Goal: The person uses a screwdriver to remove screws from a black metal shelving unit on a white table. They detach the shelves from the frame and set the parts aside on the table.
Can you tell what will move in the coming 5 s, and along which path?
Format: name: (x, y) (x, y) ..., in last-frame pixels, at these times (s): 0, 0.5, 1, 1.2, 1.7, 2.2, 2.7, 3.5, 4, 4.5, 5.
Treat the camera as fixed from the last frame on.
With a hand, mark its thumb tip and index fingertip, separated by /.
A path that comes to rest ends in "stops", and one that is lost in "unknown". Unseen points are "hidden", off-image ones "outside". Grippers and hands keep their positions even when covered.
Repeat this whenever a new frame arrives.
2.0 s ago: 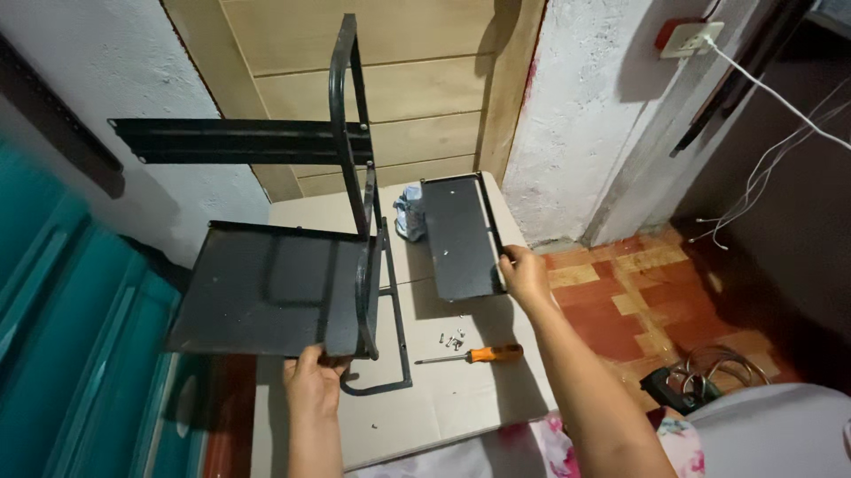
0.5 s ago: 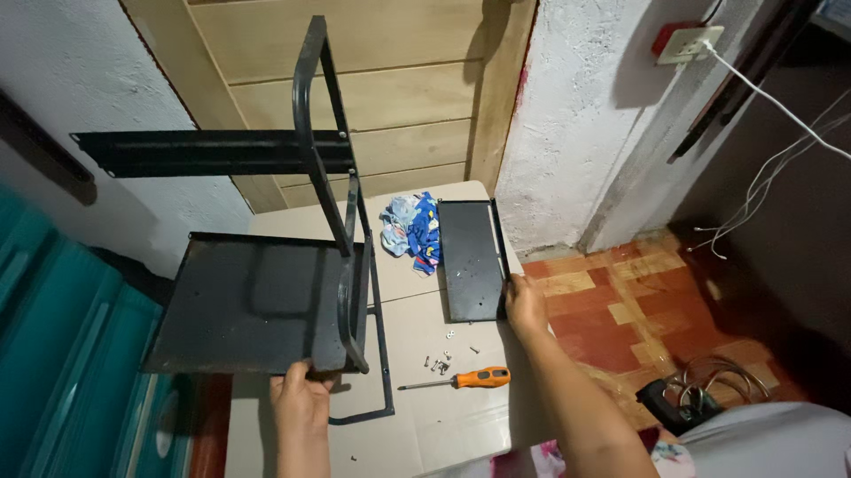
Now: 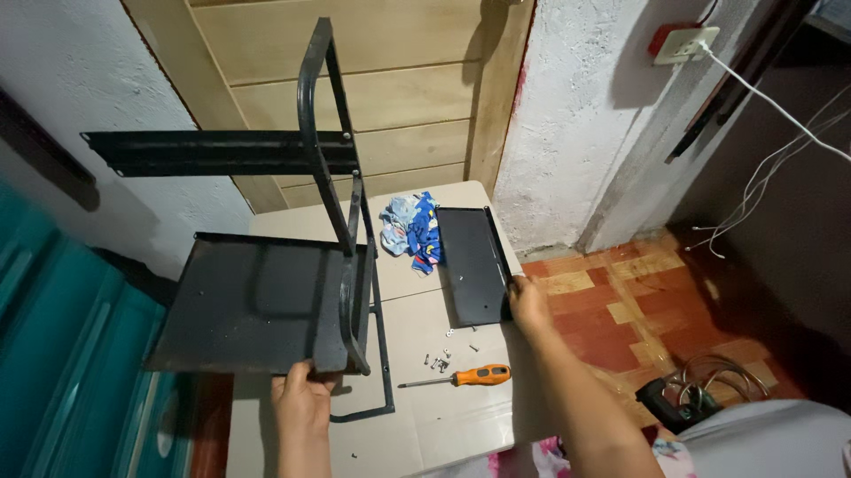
black metal shelving unit: (295, 255) (294, 256) (293, 260) (291, 261) (296, 258) (297, 260) (292, 262) (289, 269) (298, 283) (303, 283) (318, 280)
small black metal tray: (473, 266) (467, 262) (439, 268) (427, 269) (452, 251) (469, 262) stops
black tubular side frame: (374, 316) (374, 316) (374, 316) (374, 316) (374, 316) (374, 316) (374, 316) (374, 316) (372, 323) (377, 321) (394, 309)
blue patterned cloth: (411, 230) (411, 230) (388, 227) (380, 226) (390, 236) stops
left hand: (307, 359)/(306, 343) (305, 364)/(297, 347) (302, 364)/(299, 347) (303, 363)/(305, 355) (306, 365)/(308, 358) (306, 363)/(305, 346) (303, 369)/(303, 350) (298, 373)/(289, 351) (319, 376)/(303, 362) (326, 374)/(309, 361) (338, 367)/(327, 353)
right hand: (513, 287)/(514, 278) (508, 280)/(506, 270) (482, 279)/(475, 271) (469, 282)/(464, 274) (496, 266)/(494, 256) (512, 277)/(509, 266) (504, 279)/(512, 266) (401, 333)/(406, 317) (372, 385)/(384, 366) (381, 370)/(389, 358) (407, 352)/(413, 341)

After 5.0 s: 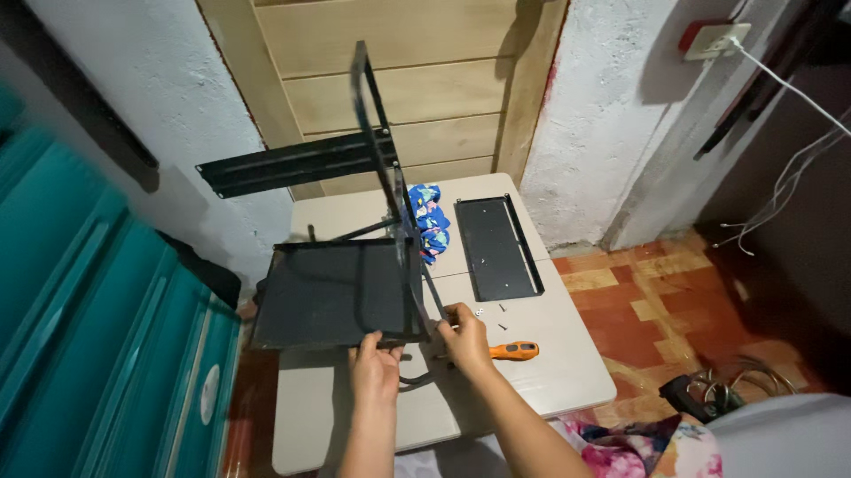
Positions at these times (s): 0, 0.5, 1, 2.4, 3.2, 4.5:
black metal shelving unit: (359, 254) (376, 227) (375, 244) (369, 254) (368, 263) (375, 272)
black tubular side frame: (425, 285) (455, 258) (495, 242) (489, 244) (490, 246) (496, 253)
left hand: (377, 332)/(366, 320) (396, 313)/(392, 299) (399, 320)/(388, 310) (393, 322)/(392, 322) (397, 331)/(414, 342) (447, 309)/(448, 312)
right hand: (440, 321)/(445, 312) (487, 302)/(493, 291) (544, 287)/(551, 280) (539, 280)/(544, 273) (538, 287)/(546, 274) (501, 340)/(506, 326)

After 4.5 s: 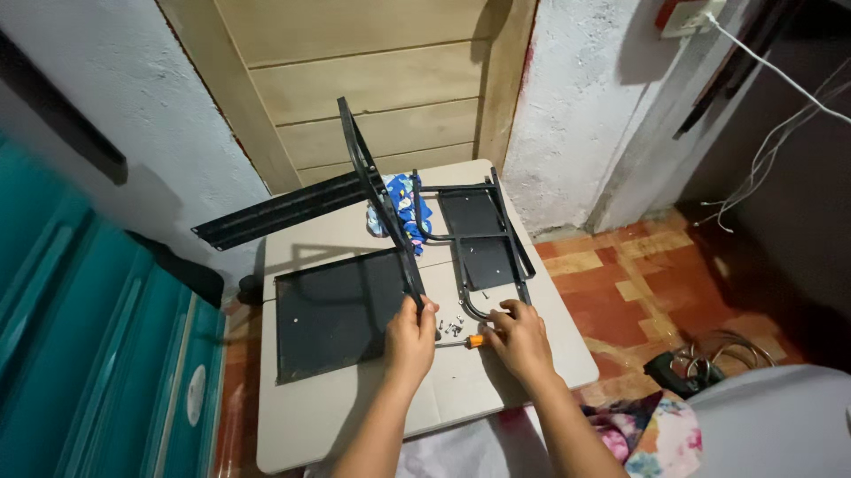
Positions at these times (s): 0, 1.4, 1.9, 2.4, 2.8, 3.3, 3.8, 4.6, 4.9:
black metal shelving unit: (355, 268) (376, 295) (373, 302) (373, 302) (376, 297) (375, 283) stops
orange-handled screwdriver: (472, 341) (494, 352) (443, 312) (351, 296) (370, 273) (379, 256) (377, 258) (390, 262) (388, 261)
left hand: (429, 303)/(430, 306) (451, 354)/(440, 339) (455, 372)/(425, 328) (356, 349)/(331, 311) (370, 313)/(359, 278) (383, 292)/(372, 260) (381, 294)/(369, 260) (396, 289)/(380, 266) (391, 287)/(383, 275)
right hand: (485, 331)/(490, 317) (499, 368)/(499, 344) (446, 331)/(448, 312) (422, 275)/(444, 223) (387, 283)/(426, 223) (403, 276)/(409, 234) (404, 278)/(405, 236) stops

